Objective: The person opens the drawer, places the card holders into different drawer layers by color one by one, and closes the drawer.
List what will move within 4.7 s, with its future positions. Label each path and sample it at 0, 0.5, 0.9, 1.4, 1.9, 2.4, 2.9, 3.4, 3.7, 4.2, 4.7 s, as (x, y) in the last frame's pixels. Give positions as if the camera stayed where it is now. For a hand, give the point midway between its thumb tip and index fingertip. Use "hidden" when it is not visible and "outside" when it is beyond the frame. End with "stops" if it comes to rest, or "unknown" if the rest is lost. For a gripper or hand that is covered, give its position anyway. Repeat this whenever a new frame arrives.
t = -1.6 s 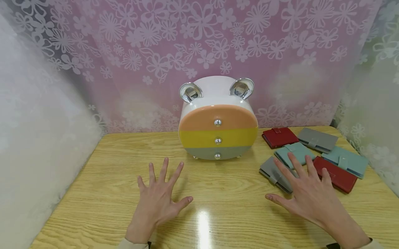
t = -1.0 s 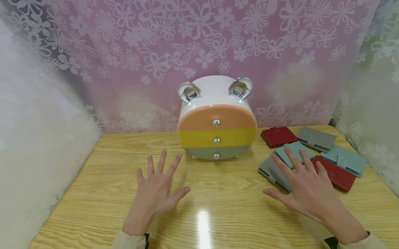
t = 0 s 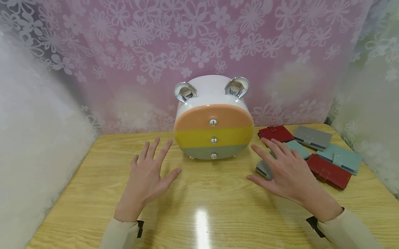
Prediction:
left hand: (181, 155) (179, 140) (180, 130) (178, 108) (182, 92) (189, 88) stops
right hand: (253, 161) (247, 154) (238, 149) (231, 146) (225, 141) (217, 137) (215, 133) (213, 128) stops

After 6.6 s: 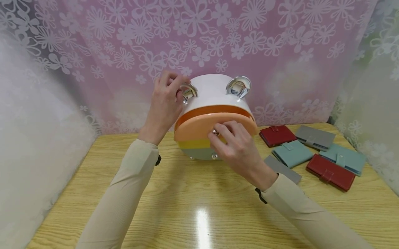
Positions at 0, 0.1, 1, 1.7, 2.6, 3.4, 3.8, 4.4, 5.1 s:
orange drawer with silver knob: (215, 124) (215, 124) (214, 125) (215, 127) (216, 129) (216, 130) (217, 131) stops
right hand: (214, 135) (214, 135) (214, 139) (214, 141) (215, 145) (216, 148) (216, 150) (216, 153) (216, 154)

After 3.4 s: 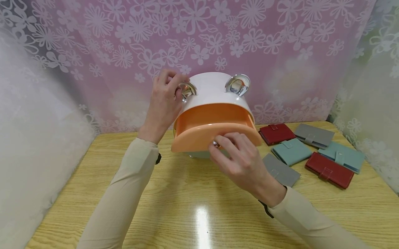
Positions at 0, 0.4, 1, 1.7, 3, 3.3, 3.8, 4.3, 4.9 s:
right hand: (215, 147) (215, 148) (215, 151) (215, 152) (225, 158) (231, 161) (239, 161) (246, 161) (254, 159)

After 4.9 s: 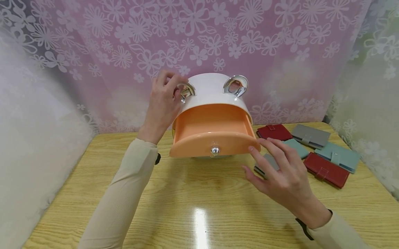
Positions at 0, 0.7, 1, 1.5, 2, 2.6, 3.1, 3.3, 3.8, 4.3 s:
right hand: (251, 158) (264, 160) (267, 161) (274, 161) (283, 162) (295, 162) (304, 164) (307, 164) (315, 168) (317, 169)

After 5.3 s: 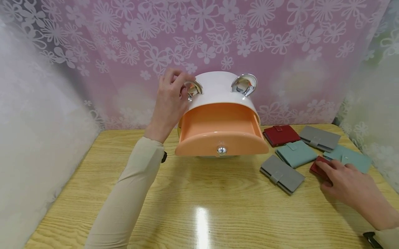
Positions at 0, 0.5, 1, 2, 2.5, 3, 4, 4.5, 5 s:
red card holder: (321, 168) (319, 165) (321, 162) (318, 165) (317, 166) (315, 165) (309, 158) (307, 153) (304, 148)
right hand: (325, 174) (324, 172) (324, 173) (325, 171) (326, 174) (326, 172) (320, 163) (318, 159) (315, 156)

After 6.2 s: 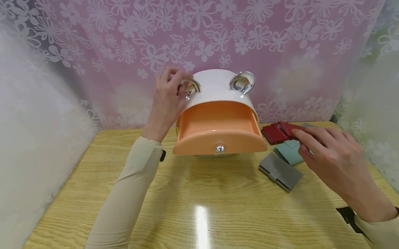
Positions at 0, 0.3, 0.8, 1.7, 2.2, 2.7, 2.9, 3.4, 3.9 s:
red card holder: (291, 130) (287, 125) (282, 121) (268, 114) (256, 112) (245, 108) (237, 107) (222, 107) (216, 111)
right hand: (302, 137) (302, 133) (297, 129) (284, 123) (271, 120) (258, 115) (250, 114) (236, 115) (227, 112)

